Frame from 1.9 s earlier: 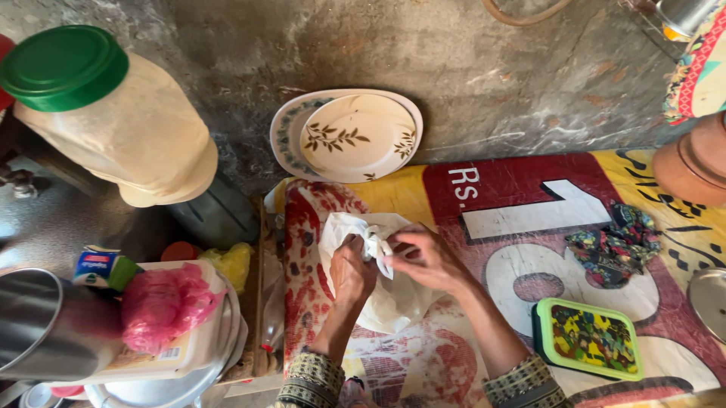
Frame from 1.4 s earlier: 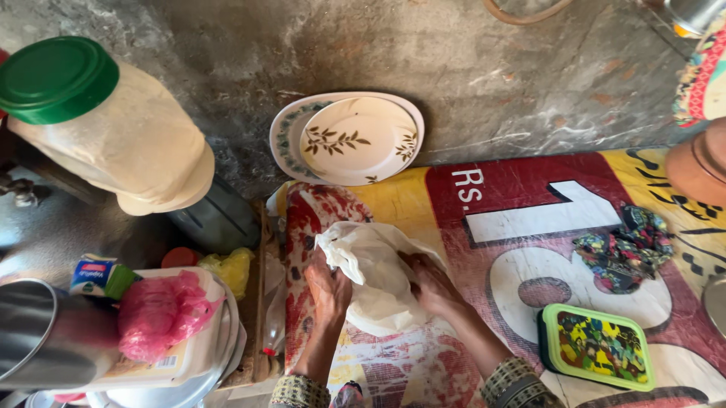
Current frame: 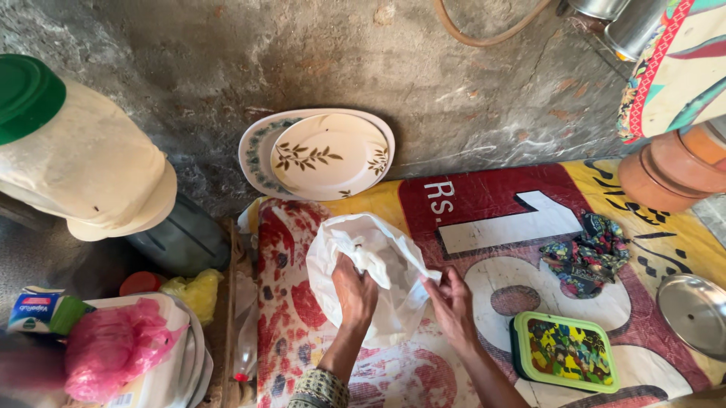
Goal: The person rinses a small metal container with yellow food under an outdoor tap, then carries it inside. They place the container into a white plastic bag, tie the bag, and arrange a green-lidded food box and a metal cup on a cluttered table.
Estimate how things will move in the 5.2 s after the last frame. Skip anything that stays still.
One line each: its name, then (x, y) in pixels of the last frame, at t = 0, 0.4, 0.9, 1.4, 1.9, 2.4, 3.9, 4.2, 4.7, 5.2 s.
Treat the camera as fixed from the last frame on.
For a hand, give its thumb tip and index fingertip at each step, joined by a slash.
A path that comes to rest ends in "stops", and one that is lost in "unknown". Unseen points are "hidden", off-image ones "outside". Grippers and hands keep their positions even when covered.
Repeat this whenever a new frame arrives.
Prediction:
white plastic bag: (372, 275) (379, 275) (384, 261) (379, 261) (389, 267) (391, 271) (389, 278) (389, 284) (373, 282) (386, 280)
left hand: (365, 265)/(361, 246) (394, 260)/(367, 248) (342, 201)/(335, 200) (306, 226)/(305, 220) (346, 274)/(344, 270) (328, 269)/(339, 277) (397, 223)/(416, 204) (400, 235)/(397, 228) (351, 345)/(352, 340) (382, 237)/(364, 219)
right hand: (424, 278)/(429, 273) (429, 256)/(422, 253) (434, 194)/(425, 190) (403, 262)/(395, 223) (374, 265)/(378, 246) (374, 259)/(375, 248) (440, 244)/(413, 229) (416, 242)/(412, 226) (408, 210)/(395, 205) (431, 209)/(414, 217)

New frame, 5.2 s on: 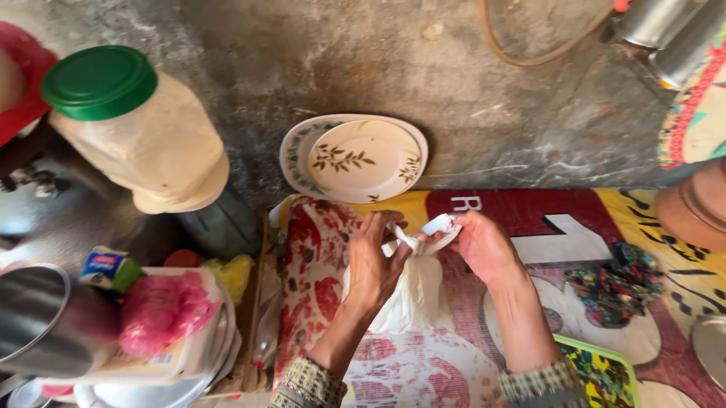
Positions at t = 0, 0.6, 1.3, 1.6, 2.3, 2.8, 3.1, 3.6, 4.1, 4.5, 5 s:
white plastic bag: (408, 286) (407, 292) (401, 274) (387, 282) (322, 322) (314, 343) stops
cream leaf-print curtain: (698, 108) (698, 108) (698, 108) (698, 108) (698, 108) (698, 108) (698, 108) (698, 108) outside outside outside
left hand: (413, 239)/(397, 221) (412, 246)/(418, 220) (391, 315)/(375, 265) (367, 304)/(372, 287) (312, 337)/(304, 319) (361, 372)/(286, 319) (502, 381)/(507, 342) (695, 341)/(708, 303) outside outside outside
right hand: (460, 220)/(442, 226) (439, 236)/(435, 226) (394, 311)/(404, 261) (385, 298)/(397, 275) (323, 342)/(324, 323) (461, 318)/(484, 295) (591, 306)/(589, 297) (577, 295)/(581, 289) outside outside outside

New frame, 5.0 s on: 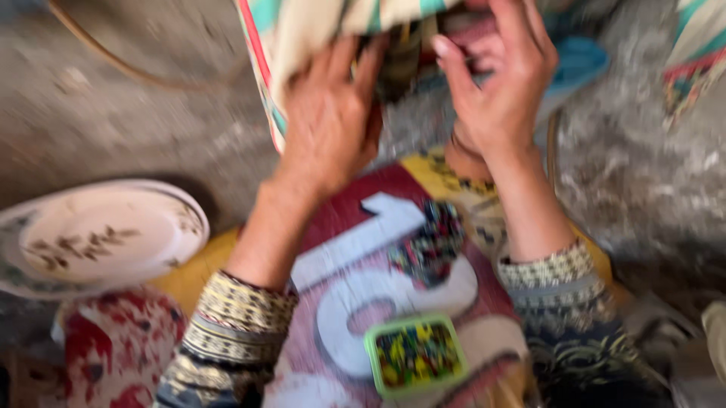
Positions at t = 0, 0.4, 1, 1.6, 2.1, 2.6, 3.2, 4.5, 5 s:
light green cartoon-print lid: (415, 355) (415, 355) (366, 338) (262, 320) outside outside hidden outside outside
dark green food box: (386, 359) (386, 359) (386, 359) (354, 360) (268, 352) outside outside outside outside
dark floral rag: (429, 244) (435, 238) (392, 248) (371, 280) stops
cream leaf-print curtain: (329, 28) (328, 120) stops
left hand: (373, 113)/(379, 31) (409, 288)/(407, 250) (362, 393)/(328, 321) (249, 362)/(264, 337) outside unknown
right hand: (448, 55)/(463, 28) (419, 284)/(423, 247) (417, 265)/(416, 254) (380, 390)/(345, 322) (234, 383)/(234, 316) outside unknown

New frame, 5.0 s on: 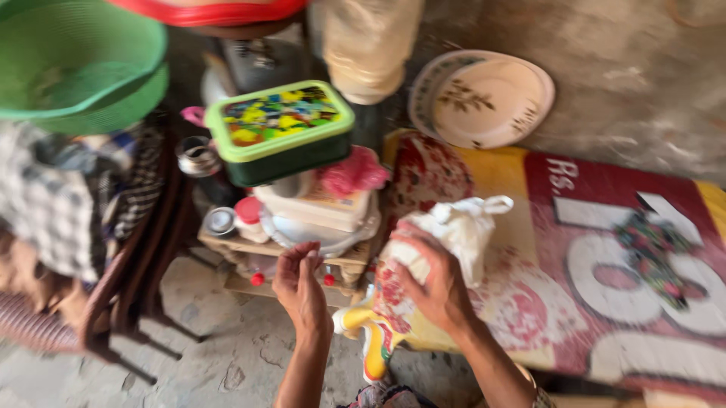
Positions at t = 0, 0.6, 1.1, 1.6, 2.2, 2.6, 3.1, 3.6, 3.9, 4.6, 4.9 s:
light green cartoon-print lid: (279, 117) (279, 117) (279, 117) (279, 117) (279, 117) (279, 117) (279, 117) (279, 117) (288, 120) (521, 64) (613, 179)
dark green food box: (289, 159) (289, 159) (289, 159) (289, 159) (289, 159) (289, 159) (289, 159) (289, 159) (299, 165) (510, 125) (601, 222)
dark floral rag: (655, 252) (655, 252) (644, 249) (538, 293) (622, 366) (541, 270) (474, 174) stops
steel cup: (293, 185) (293, 185) (293, 185) (293, 185) (293, 185) (293, 185) (293, 185) (293, 185) (293, 188) (478, 150) hidden
white plastic container: (318, 206) (318, 206) (318, 206) (318, 206) (318, 206) (318, 206) (318, 206) (318, 206) (315, 218) (478, 184) (572, 262)
pink plastic bag: (354, 173) (354, 173) (354, 173) (354, 173) (354, 173) (354, 173) (354, 173) (354, 173) (347, 182) (538, 158) (622, 247)
left hand: (308, 253)/(308, 246) (491, 289)/(497, 288) (588, 281)/(582, 282) (611, 280)/(605, 279) (681, 388)/(685, 317) (598, 333)/(588, 273) (428, 263)/(417, 250) (198, 178)/(220, 169) (223, 156)/(257, 148) (441, 90)/(443, 95) (546, 174)/(544, 179)
right hand: (396, 264)/(395, 236) (575, 288)/(585, 268) (648, 255)/(660, 219) (563, 302)/(563, 294) (673, 364)/(678, 354) (591, 276)/(605, 264) (459, 204)/(450, 177) (369, 184)/(383, 163) (343, 188)/(369, 161) (536, 165)/(550, 146) (612, 254)/(626, 238)

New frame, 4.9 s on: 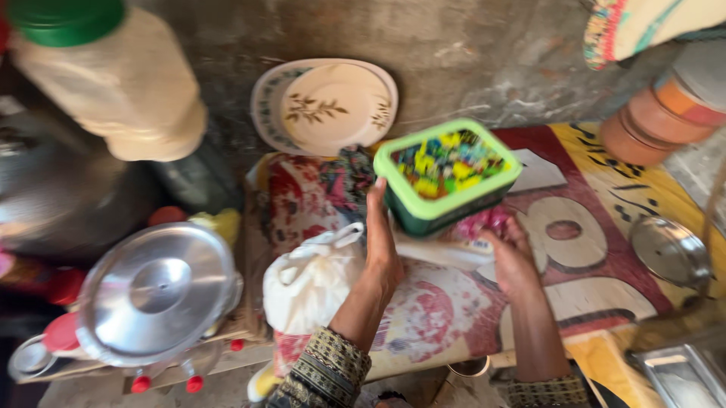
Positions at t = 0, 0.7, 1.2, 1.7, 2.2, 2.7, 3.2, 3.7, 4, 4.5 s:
light green cartoon-print lid: (448, 165) (458, 229) stops
dark green food box: (448, 213) (449, 262) stops
white plastic container: (448, 249) (441, 266) (437, 275) stops
pink plastic bag: (482, 223) (488, 249) (492, 264) stops
large steel lid: (159, 290) (159, 290) (164, 288) (211, 227) (462, 348) (524, 317) (498, 313) (511, 343) outside outside
small steel lid: (669, 252) (669, 252) (669, 252) (669, 252) (669, 252) (669, 252) (646, 273) outside outside (449, 394)
left hand: (376, 185)/(392, 181) (411, 248)/(390, 233) (182, 358)/(172, 320) (128, 256)/(131, 240) (411, 315)/(412, 320) (514, 309)/(515, 309) (500, 303)/(495, 297) (500, 364)/(503, 352) outside outside
right hand: (480, 229)/(489, 209) (476, 263)/(480, 254) (500, 272)/(521, 249) (517, 324)/(536, 308) (584, 387)/(601, 371) (619, 295)/(654, 274) (611, 288)/(609, 279) outside outside outside/(449, 394)

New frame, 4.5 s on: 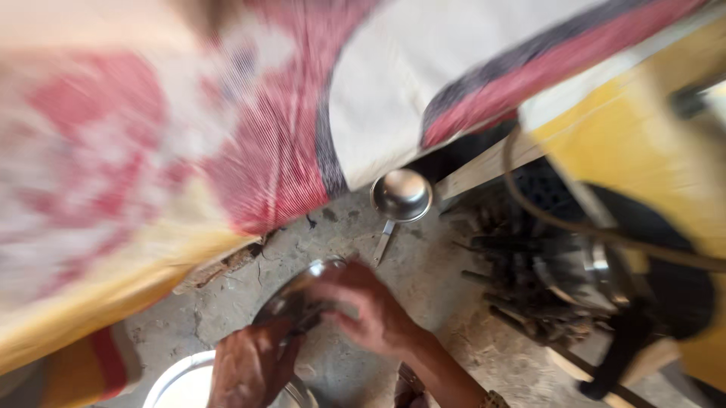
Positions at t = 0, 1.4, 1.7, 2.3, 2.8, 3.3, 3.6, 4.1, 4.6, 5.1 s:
steel saucepan: (402, 195) hidden outside hidden hidden hidden hidden hidden hidden hidden

